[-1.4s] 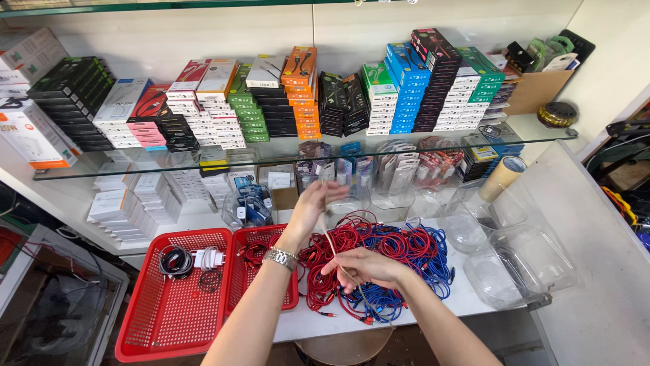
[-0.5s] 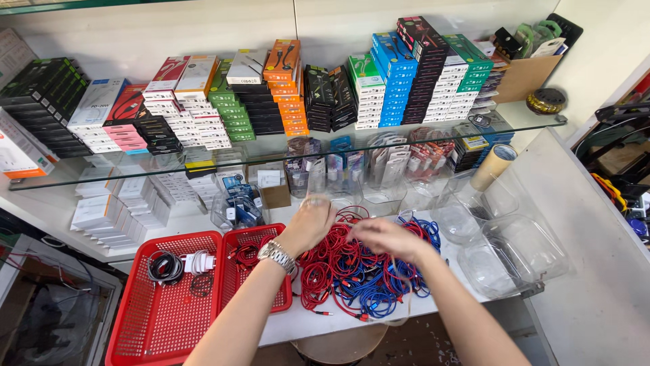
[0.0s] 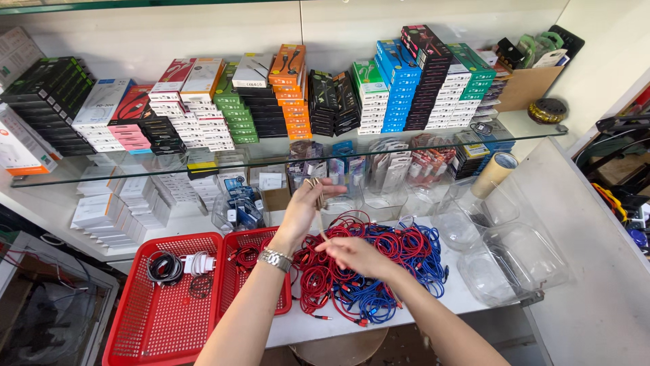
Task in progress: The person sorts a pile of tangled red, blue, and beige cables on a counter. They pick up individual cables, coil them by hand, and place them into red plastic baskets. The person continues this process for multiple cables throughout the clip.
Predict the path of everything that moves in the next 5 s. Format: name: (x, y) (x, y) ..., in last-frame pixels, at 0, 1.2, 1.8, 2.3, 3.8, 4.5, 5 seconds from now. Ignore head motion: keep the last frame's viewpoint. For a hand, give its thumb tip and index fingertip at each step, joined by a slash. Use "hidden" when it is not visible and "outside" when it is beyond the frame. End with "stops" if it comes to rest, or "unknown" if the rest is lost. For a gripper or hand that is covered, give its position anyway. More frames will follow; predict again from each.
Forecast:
beige braided cable: (317, 198) (328, 230) (335, 221) (344, 220) (344, 226) (328, 211) (335, 211)
left hand: (317, 185)/(329, 186) (328, 213)/(328, 231) (331, 219)/(335, 221) (339, 217)/(344, 214) (334, 224)/(338, 221) (324, 216)/(324, 211) (331, 216)/(327, 211)
right hand: (330, 247)/(321, 250) (340, 213)/(334, 211) (346, 214)/(338, 206) (364, 223)/(359, 215) (354, 224)/(347, 211) (345, 224)/(346, 223) (342, 223)/(344, 219)

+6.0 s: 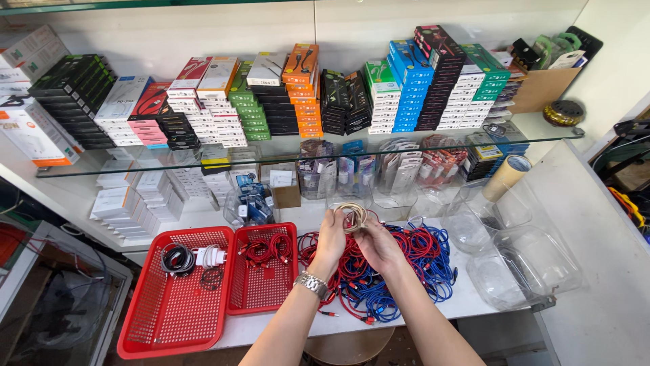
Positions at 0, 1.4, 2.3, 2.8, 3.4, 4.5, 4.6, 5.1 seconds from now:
beige braided cable: (350, 217) (278, 234) (186, 253) (180, 255) stops
red braided cable: hidden hidden hidden hidden hidden (365, 196) (374, 194) (403, 202)
left hand: (339, 209)/(345, 217) (265, 234)/(266, 232) (173, 263)/(168, 252) (183, 235)/(186, 228) (301, 215)/(307, 210) (338, 231)/(330, 243) (328, 231)/(320, 242) (324, 229)/(322, 246)
right hand: (361, 218)/(355, 215) (285, 225)/(284, 224) (194, 245)/(197, 245) (198, 229)/(198, 225) (322, 217)/(322, 213) (381, 168)/(381, 171) (406, 162)/(404, 168) (429, 165)/(422, 163)

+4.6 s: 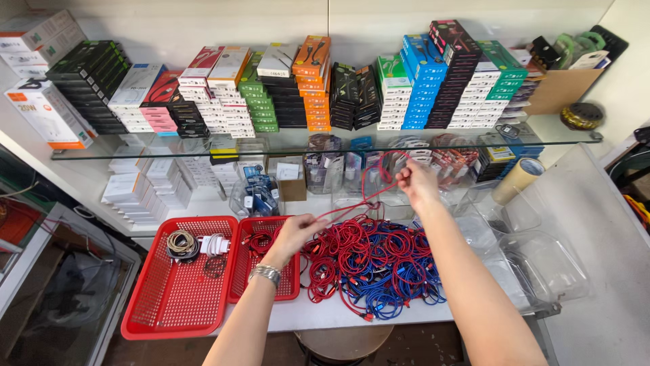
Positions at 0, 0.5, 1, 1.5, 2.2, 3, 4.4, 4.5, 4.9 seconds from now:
red braided cable: (372, 191) (401, 201) (374, 206) (378, 195) (386, 204) (338, 208) (332, 208) (323, 197) (285, 178)
left hand: (323, 225)/(315, 236) (320, 223)/(318, 240) (346, 197)/(350, 198) (298, 165)/(302, 161) (335, 204)/(342, 210) (335, 191)/(344, 198) (325, 196)/(329, 207) (313, 181)/(323, 184) (288, 172)/(291, 171)
right hand: (407, 160)/(405, 166) (429, 165)/(422, 162) (417, 210)/(409, 217) (464, 222)/(456, 227) (438, 204)/(435, 200) (324, 243)/(321, 253) (349, 222)/(344, 226) (332, 247)/(321, 252) (375, 210)/(369, 207)

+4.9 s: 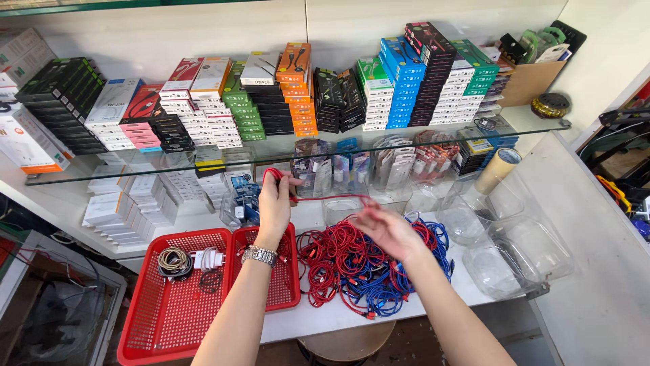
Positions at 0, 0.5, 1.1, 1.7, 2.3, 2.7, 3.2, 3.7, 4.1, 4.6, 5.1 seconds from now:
red braided cable: (282, 185) (279, 201) (306, 210) (331, 229) (327, 199) (352, 191) (338, 231) (327, 195) (339, 224) (343, 210) (346, 218)
left hand: (285, 178)/(288, 178) (296, 216)/(283, 208) (307, 199)/(316, 203) (330, 219)/(336, 236) (342, 200)/(343, 209) (341, 175)/(351, 182) (348, 217)/(342, 236) (336, 193)/(335, 199) (345, 208)/(345, 219) (338, 215)/(332, 210) (339, 217)/(343, 212)
right hand: (373, 208)/(367, 206) (426, 178)/(414, 185) (338, 244)/(331, 257) (351, 203)/(348, 214) (363, 238)/(357, 247) (374, 217)/(364, 217) (380, 203)/(375, 203) (337, 228)/(339, 226) (351, 219)/(356, 219) (353, 211)/(357, 205) (364, 214)/(351, 203)

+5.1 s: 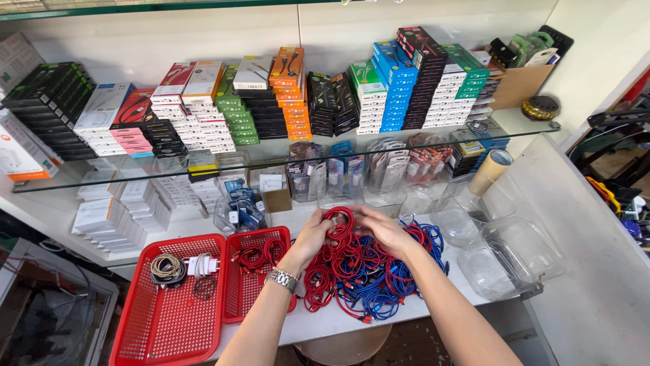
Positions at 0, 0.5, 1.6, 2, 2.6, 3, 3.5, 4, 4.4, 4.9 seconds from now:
red braided cable: (339, 223) (291, 246) (259, 284) (249, 283) stops
blue braided cable: hidden hidden hidden hidden (413, 232) (425, 234) (417, 218) (417, 235) (401, 218) (333, 221)
left hand: (332, 222)/(336, 217) (289, 242)/(291, 233) (256, 294)/(255, 293) (285, 249)/(284, 249) (352, 237)/(353, 230) (382, 243)/(386, 230) (397, 216)/(405, 223) (381, 224)/(392, 221) (350, 221)/(360, 219) (314, 226)/(319, 223)
right hand: (357, 218)/(344, 208) (304, 243)/(305, 242) (267, 286)/(274, 287) (297, 247)/(293, 250) (385, 247)/(388, 246) (428, 250)/(431, 247) (421, 217)/(418, 217) (420, 242)/(422, 241) (407, 226)/(410, 222) (374, 226)/(372, 221)

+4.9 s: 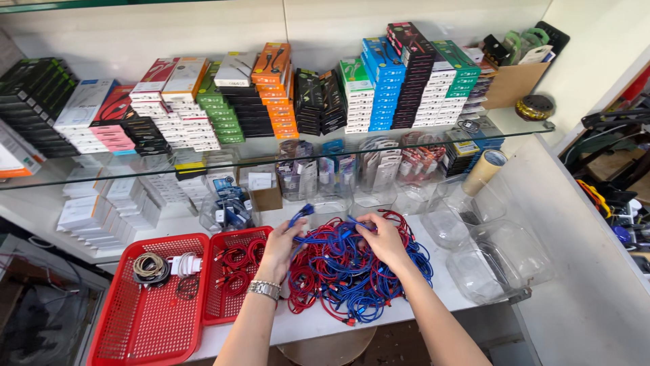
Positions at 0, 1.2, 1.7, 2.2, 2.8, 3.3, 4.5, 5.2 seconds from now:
blue braided cable: (317, 222) (284, 227) (313, 225) (307, 228) (307, 234) (328, 226) (296, 215) (283, 223)
left hand: (299, 226)/(304, 223) (279, 222)/(284, 220) (287, 241)/(286, 240) (294, 236)/(291, 229) (281, 235)/(277, 227) (325, 240)/(322, 242) (298, 209)/(313, 212) (305, 209)/(311, 223)
right hand: (359, 227)/(358, 221) (348, 241)/(353, 239) (326, 204)/(329, 208) (326, 211)/(324, 212) (335, 223)/(335, 230) (333, 218)/(335, 215) (323, 206)/(323, 194) (306, 227)/(305, 242)

